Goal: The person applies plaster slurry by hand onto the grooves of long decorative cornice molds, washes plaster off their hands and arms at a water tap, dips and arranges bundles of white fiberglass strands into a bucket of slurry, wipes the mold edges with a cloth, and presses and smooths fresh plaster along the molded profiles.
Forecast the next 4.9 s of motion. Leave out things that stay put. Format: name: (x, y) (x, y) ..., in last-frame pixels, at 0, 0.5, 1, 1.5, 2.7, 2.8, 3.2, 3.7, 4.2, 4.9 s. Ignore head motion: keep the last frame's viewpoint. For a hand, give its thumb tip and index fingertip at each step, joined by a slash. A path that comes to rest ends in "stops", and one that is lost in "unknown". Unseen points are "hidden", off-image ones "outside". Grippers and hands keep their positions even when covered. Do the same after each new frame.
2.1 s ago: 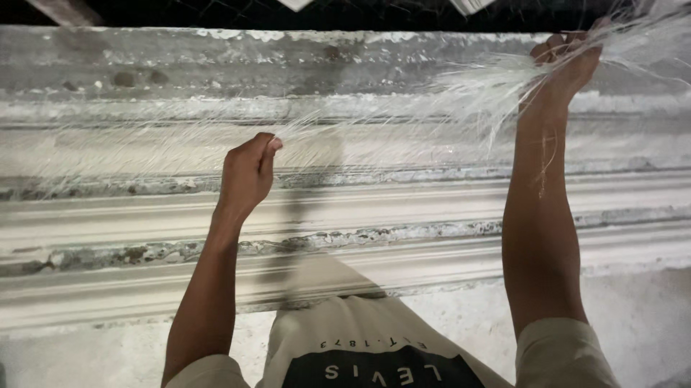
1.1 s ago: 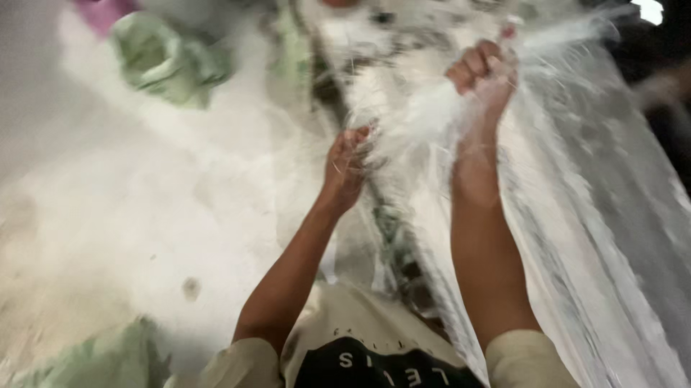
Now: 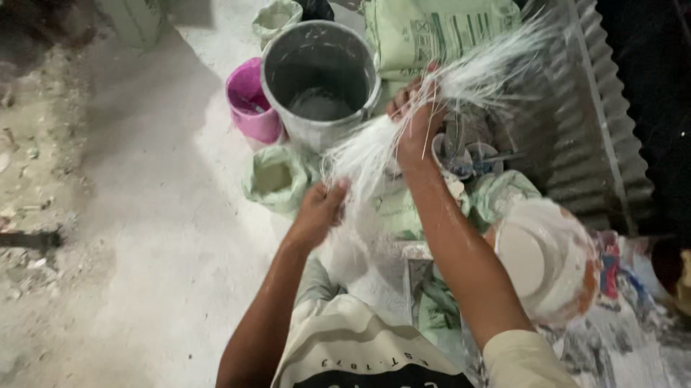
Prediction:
bundle of white fiberglass strands: (416, 108) outside outside outside outside outside (394, 38) (348, 52) (346, 54) (354, 41)
left hand: (343, 181)/(344, 196) (328, 83)/(332, 102) (323, 63)/(320, 77) (328, 56)/(327, 56) (330, 73)/(333, 83) (324, 77)/(327, 87) (332, 54)/(331, 54) (330, 44)/(330, 48) (325, 26)/(325, 28) (356, 57)/(355, 31)
right hand: (433, 75)/(424, 76) outside outside outside outside outside (393, 25)/(379, 26) (364, 51)/(366, 44) (365, 37)/(368, 35) (353, 28)/(351, 22)

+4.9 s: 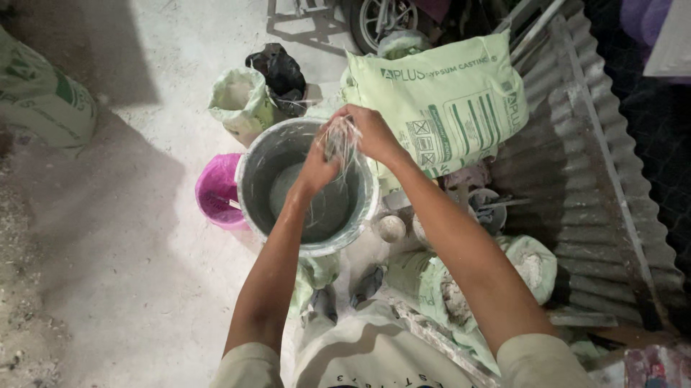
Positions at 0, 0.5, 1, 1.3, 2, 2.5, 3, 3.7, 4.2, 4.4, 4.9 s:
bundle of white fiberglass strands: (342, 138) (379, 163) (409, 227) (428, 296) outside outside outside outside outside outside outside
left hand: (346, 151)/(340, 123) (374, 178)/(379, 181) (395, 246)/(390, 256) (418, 331)/(419, 335) outside outside outside outside outside outside outside
right hand: (340, 129)/(336, 120) (389, 148)/(382, 139) (417, 193)/(402, 194) (437, 263)/(422, 268) outside outside outside outside outside outside outside

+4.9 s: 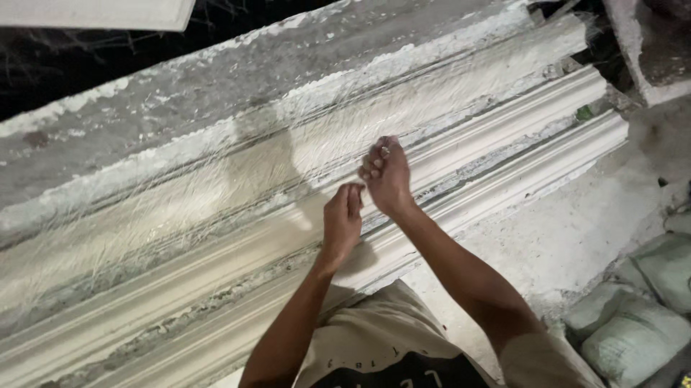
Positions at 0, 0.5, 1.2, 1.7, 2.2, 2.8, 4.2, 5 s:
small rectangular plaster scoop: outside outside outside outside outside outside (428, 123) (350, 201)
left hand: (361, 190)/(361, 183) (519, 105)/(514, 102) (557, 117)/(544, 104) (508, 217)/(495, 227) (517, 174)/(501, 180) (461, 201)/(440, 210) (431, 150)/(409, 146) (351, 206)/(337, 202)
right hand: (394, 138)/(384, 146) outside/(670, 9) outside outside (468, 158)/(455, 165) (469, 136)/(444, 156) (453, 117)/(443, 123) (457, 122)/(446, 126)

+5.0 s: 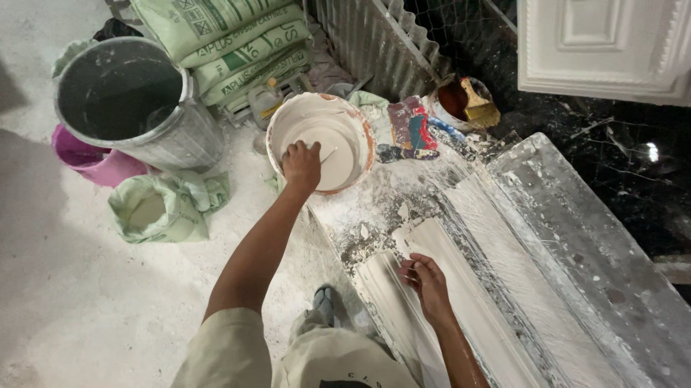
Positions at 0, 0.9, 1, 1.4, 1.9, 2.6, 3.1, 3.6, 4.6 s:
small rectangular plaster scoop: (320, 157) (327, 142) (326, 136) (331, 127) (367, 133) (406, 193) (393, 198) (395, 195) (439, 216)
left hand: (315, 158)/(317, 145) (315, 152)/(317, 139) (314, 147)/(316, 133) (317, 144)/(316, 130) (342, 150)/(345, 133) (382, 187)/(389, 178) (374, 187)/(379, 181) (381, 183)/(385, 175) (430, 198)/(438, 187)
right hand: (418, 265)/(412, 257) (411, 264)/(404, 257) (413, 261)/(405, 254) (414, 246)/(406, 240) (442, 278)/(437, 270) (450, 373)/(461, 369) (439, 376)/(452, 371) (436, 366)/(450, 363) (423, 332)/(441, 328)

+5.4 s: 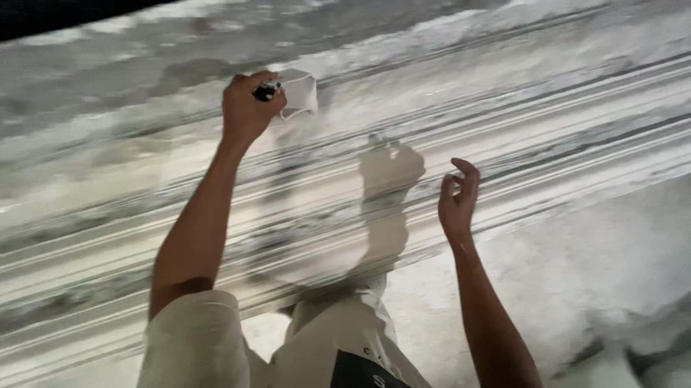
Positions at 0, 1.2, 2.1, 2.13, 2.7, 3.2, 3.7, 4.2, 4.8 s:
small rectangular plaster scoop: (297, 94) (456, 57) (500, 41) (496, 40) (378, 52) (304, 43) (204, 70) (164, 112) (103, 258)
left hand: (283, 97)/(274, 78) (391, 99)/(390, 75) (458, 76)/(456, 52) (455, 76)/(451, 52) (358, 77)/(340, 60) (321, 56)/(295, 34) (263, 78)/(236, 59) (216, 104)/(187, 95) (190, 246)/(194, 253)
right hand: (448, 179)/(454, 163) (463, 176)/(476, 151) (438, 183)/(442, 162) (439, 183)/(444, 161) (461, 131)/(465, 113) (403, 104)/(398, 87) (383, 79)/(377, 65) (334, 88)/(322, 62) (263, 146)/(235, 124)

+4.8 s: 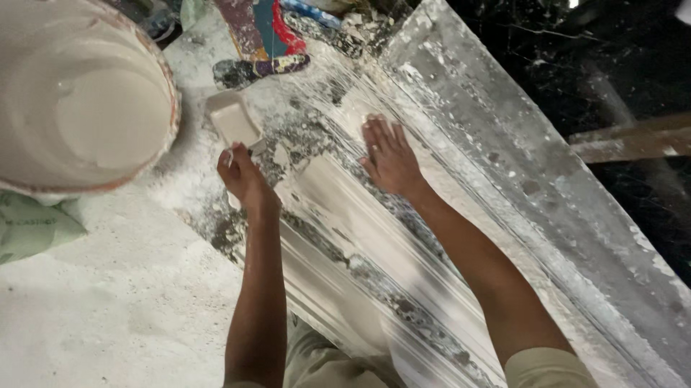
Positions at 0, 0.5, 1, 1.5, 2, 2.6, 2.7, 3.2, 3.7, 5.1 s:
small rectangular plaster scoop: (233, 120) (219, 160) (219, 160) (219, 160) (219, 160) (219, 160) hidden hidden hidden hidden
left hand: (238, 146)/(227, 148) (288, 208)/(271, 199) (364, 201)/(344, 178) (357, 213)/(343, 191) (339, 206)/(324, 185) (290, 173)/(272, 151) (300, 186)/(283, 163) (364, 254)/(352, 232) (390, 281)/(378, 263) (407, 249)/(407, 230)
right hand: (362, 160)/(367, 127) (371, 174)/(371, 139) (368, 166)/(365, 133) (358, 167)/(359, 130) (365, 179)/(365, 140) (394, 211)/(392, 173) (391, 206)/(387, 167) (430, 216)/(427, 178) (483, 226)/(482, 190) (507, 294)/(517, 266)

